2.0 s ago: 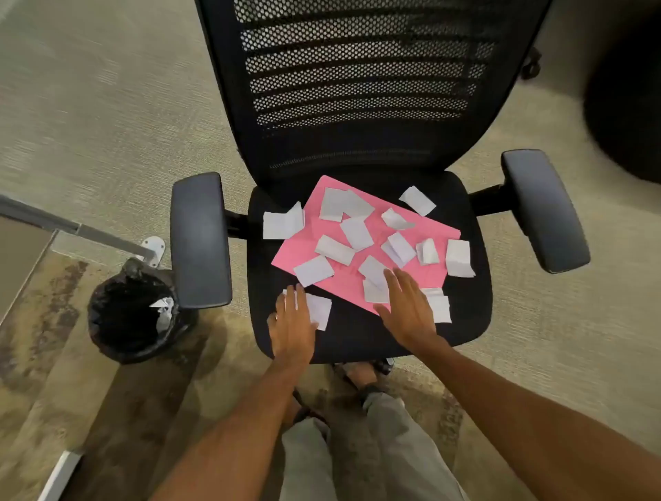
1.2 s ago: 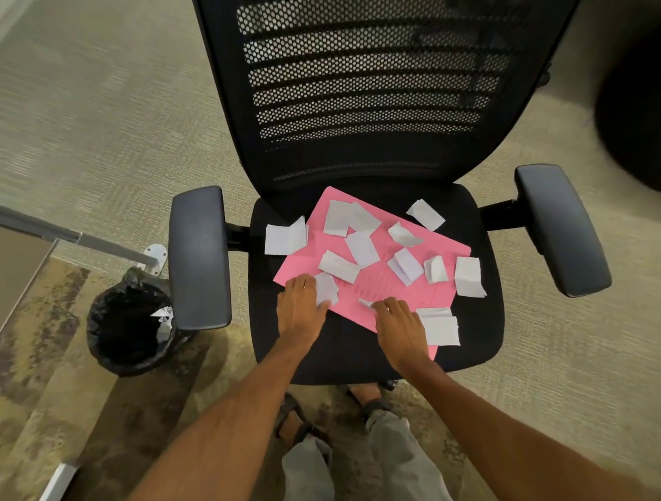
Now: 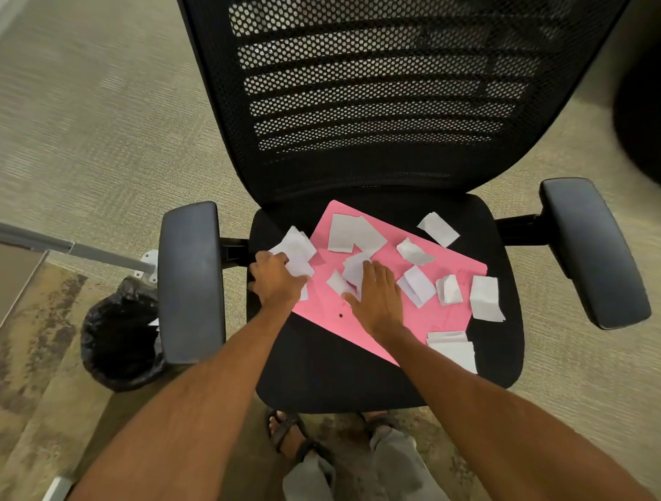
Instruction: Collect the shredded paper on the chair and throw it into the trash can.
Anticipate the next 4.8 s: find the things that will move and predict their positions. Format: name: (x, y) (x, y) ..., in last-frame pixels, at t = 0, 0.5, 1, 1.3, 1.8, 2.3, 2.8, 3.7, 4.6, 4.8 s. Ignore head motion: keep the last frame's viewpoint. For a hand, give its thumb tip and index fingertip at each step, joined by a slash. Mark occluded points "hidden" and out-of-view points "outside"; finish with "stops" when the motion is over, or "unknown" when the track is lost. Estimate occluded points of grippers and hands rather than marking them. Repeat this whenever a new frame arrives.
white paper scraps: (295, 254) (297, 250) (327, 252) (339, 236) (337, 237) (302, 284) (267, 386) (148, 362) (152, 342) (152, 342)
white paper scraps: (351, 277) (357, 282) (363, 246) (359, 251) (365, 239) (330, 255) (283, 347) (146, 348) (157, 332) (157, 332)
left hand: (308, 276)/(284, 262) (309, 275)/(274, 255) (332, 256)/(311, 240) (348, 242)/(326, 227) (347, 240)/(333, 224) (300, 280)/(286, 279) (238, 401)/(226, 405) (105, 385)/(103, 384) (119, 371)/(111, 367) (122, 383)/(108, 378)
right hand: (344, 292)/(365, 263) (364, 294)/(362, 273) (370, 255)/(365, 238) (368, 261)/(365, 239) (374, 257)/(373, 239) (336, 271)/(334, 252) (289, 374)/(277, 352) (127, 365)/(127, 353) (128, 365)/(127, 346) (132, 382)/(132, 354)

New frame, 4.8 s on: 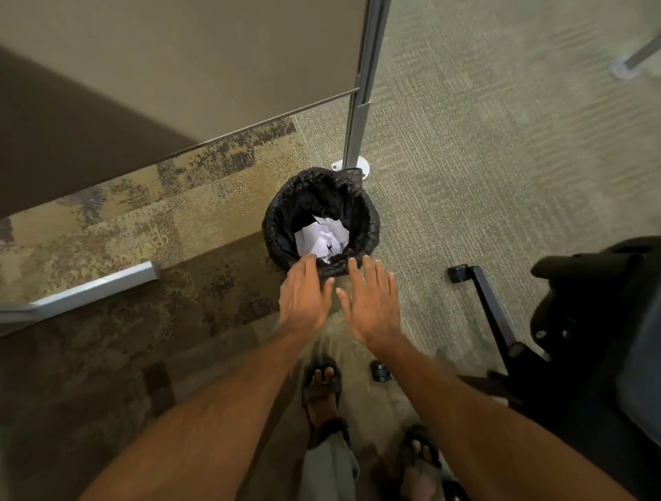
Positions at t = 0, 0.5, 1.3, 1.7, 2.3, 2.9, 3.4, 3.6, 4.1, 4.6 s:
left hand: (329, 277)/(315, 256) (428, 368)/(393, 328) outside outside outside outside outside outside outside outside
right hand: (342, 286)/(356, 257) (441, 392)/(454, 343) outside outside outside outside outside outside outside outside

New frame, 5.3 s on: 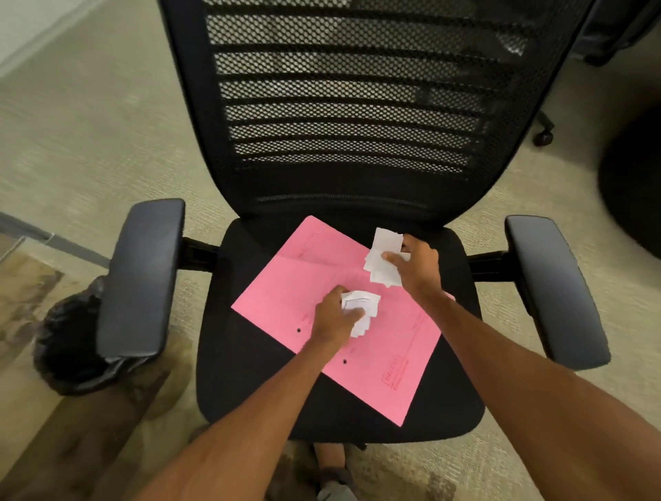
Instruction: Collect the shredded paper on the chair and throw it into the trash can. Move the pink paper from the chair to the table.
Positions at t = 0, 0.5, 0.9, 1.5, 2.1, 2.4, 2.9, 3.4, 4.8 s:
white paper scraps: (360, 311) (258, 345) (189, 401) (87, 428) (96, 354) (103, 346) (112, 345) stops
white paper scraps: (384, 257) (291, 314) (216, 368) (116, 396) (114, 334) (110, 339) (117, 337) stops
left hand: (360, 310)/(354, 300) (248, 350)/(233, 345) (158, 415)/(139, 414) (36, 444)/(12, 445) (52, 361)/(40, 367) (56, 344)/(50, 356) (48, 369)/(30, 362) (62, 390)/(46, 385) (292, 374)/(256, 354)
right hand: (384, 252)/(394, 244) (280, 313)/(290, 306) (193, 376)/(198, 368) (69, 406)/(86, 392) (74, 339)/(86, 331) (60, 336)/(84, 324) (46, 358)/(65, 329) (64, 387)/(77, 348) (327, 320)/(325, 282)

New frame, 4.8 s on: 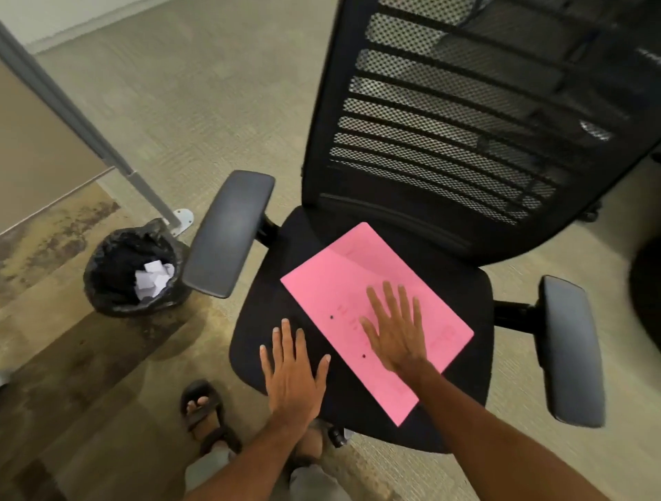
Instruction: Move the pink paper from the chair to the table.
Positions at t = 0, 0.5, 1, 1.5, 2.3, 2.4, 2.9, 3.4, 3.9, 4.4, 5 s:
pink paper folder: (376, 316) (376, 316) (372, 325) (368, 324) (368, 318) (370, 314) (266, 289) outside hidden hidden hidden
left hand: (325, 352)/(297, 326) (367, 348)/(334, 324) (339, 335)/(312, 310) (321, 326)/(315, 306) (307, 330)/(296, 296) (302, 331)/(289, 292) (132, 368)/(108, 312) outside unknown
right hand: (365, 317)/(373, 284) (413, 309)/(432, 278) (417, 321)/(442, 308) (414, 329)/(427, 329) (424, 340)/(431, 330) (428, 336)/(435, 326) (338, 310)/(347, 288) outside unknown

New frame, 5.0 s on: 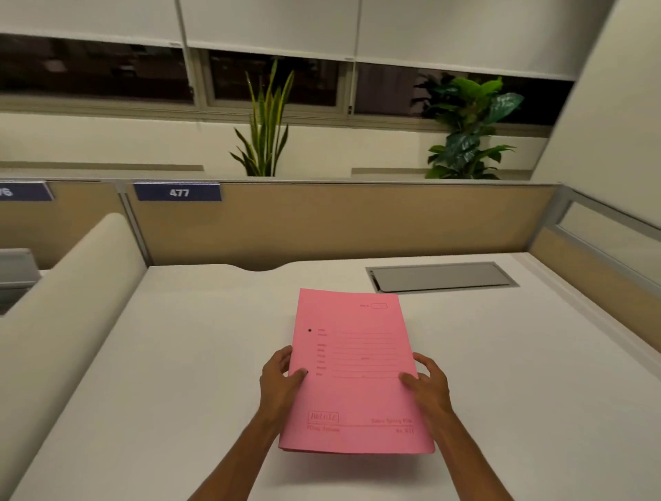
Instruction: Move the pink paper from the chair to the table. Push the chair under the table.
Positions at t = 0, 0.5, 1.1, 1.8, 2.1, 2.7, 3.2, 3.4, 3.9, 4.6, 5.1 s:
pink paper folder: (353, 365) (327, 313) (331, 301) (330, 300) (327, 298) (327, 298) (327, 298) (327, 298) hidden hidden hidden
left hand: (303, 372)/(294, 349) (288, 319)/(279, 307) (298, 303)/(292, 294) (301, 303)/(289, 294) (311, 297)/(297, 288) (355, 315)/(338, 311) (432, 376)/(409, 362) (488, 418)/(457, 398) outside unknown
right hand: (401, 377)/(410, 357) (364, 318)/(371, 306) (365, 303)/(371, 293) (363, 298)/(370, 293) (354, 293)/(365, 287) (372, 326)/(392, 307) (452, 392)/(479, 375) (504, 439)/(537, 424) outside unknown

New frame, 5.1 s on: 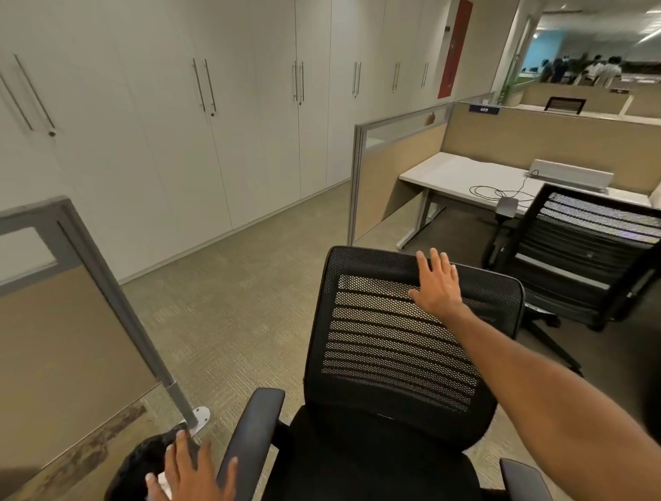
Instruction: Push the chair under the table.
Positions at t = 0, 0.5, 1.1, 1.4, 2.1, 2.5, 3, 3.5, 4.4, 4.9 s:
black mesh office chair: (393, 418) (388, 419) (375, 435) (372, 445) (382, 461) (388, 470) (405, 462) (417, 486) outside outside
left hand: (236, 452)/(221, 478) (249, 484)/(237, 448) outside/(237, 479) outside/(232, 477) outside/(232, 460) outside/(267, 490) outside outside outside (493, 483)/(423, 492)
right hand: (410, 292)/(421, 251) (426, 296)/(433, 254) (421, 303)/(422, 259) (431, 312)/(430, 267) (459, 330)/(460, 281) (437, 319)/(459, 287) (446, 314)/(454, 289) (457, 328)/(461, 299) (450, 379)/(457, 353) (413, 411)/(409, 397)

